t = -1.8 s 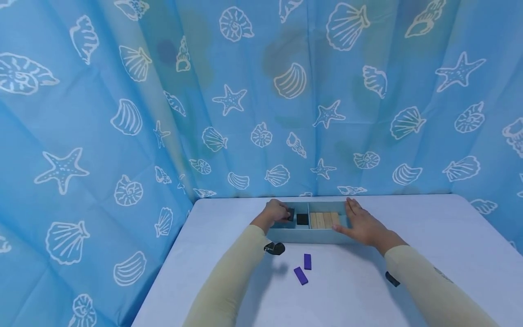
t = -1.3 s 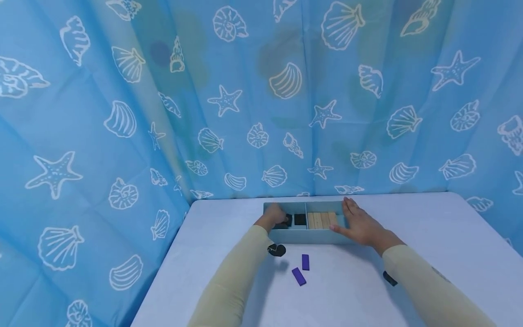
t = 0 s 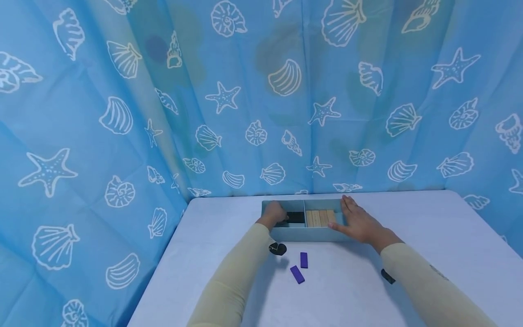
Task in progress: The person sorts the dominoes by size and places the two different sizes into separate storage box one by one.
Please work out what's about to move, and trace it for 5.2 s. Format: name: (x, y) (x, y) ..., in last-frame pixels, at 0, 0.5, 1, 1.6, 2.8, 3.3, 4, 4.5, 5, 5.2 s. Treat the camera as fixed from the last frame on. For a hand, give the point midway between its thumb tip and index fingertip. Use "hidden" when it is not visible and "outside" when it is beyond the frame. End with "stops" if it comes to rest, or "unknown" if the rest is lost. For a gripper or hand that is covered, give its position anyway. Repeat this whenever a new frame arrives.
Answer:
left hand: (288, 211) (287, 210) (285, 212) (292, 213) (306, 252) (307, 254) (308, 253) (309, 254) (307, 252) (307, 247)

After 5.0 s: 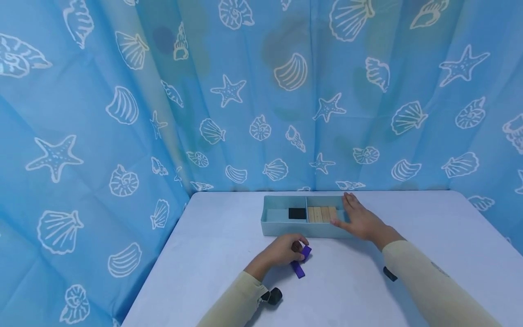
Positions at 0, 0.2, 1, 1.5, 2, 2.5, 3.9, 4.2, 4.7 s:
purple domino: (306, 253) (307, 249) (286, 219) (286, 205) (285, 203) (286, 205) (286, 214) stops
left hand: (309, 248) (309, 243) (291, 213) (289, 201) (289, 198) (290, 201) (284, 205) (285, 208) (287, 210)

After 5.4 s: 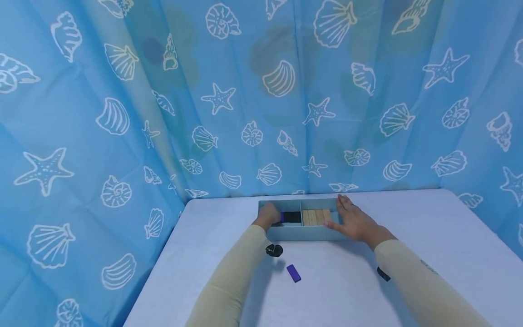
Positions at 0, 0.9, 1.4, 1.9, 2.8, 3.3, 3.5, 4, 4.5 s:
left hand: (280, 214) (282, 210) (284, 209) (288, 215) (289, 239) (293, 256) (295, 262) (296, 269) (300, 268)

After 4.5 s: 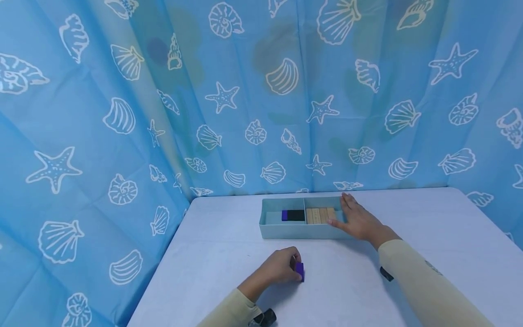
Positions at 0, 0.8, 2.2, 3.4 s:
purple domino: (299, 271) (298, 264) (279, 225) (280, 207)
left hand: (303, 266) (302, 260) (285, 219) (283, 200)

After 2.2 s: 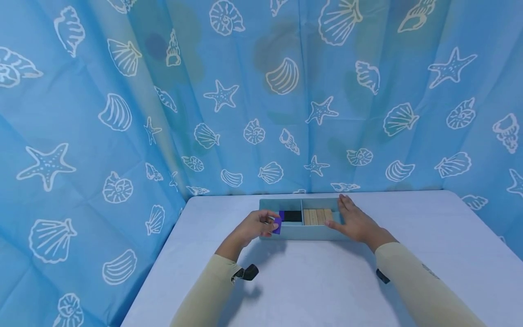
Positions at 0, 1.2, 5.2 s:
purple domino: (277, 225) (277, 208) hidden
left hand: (283, 219) (281, 201) unknown

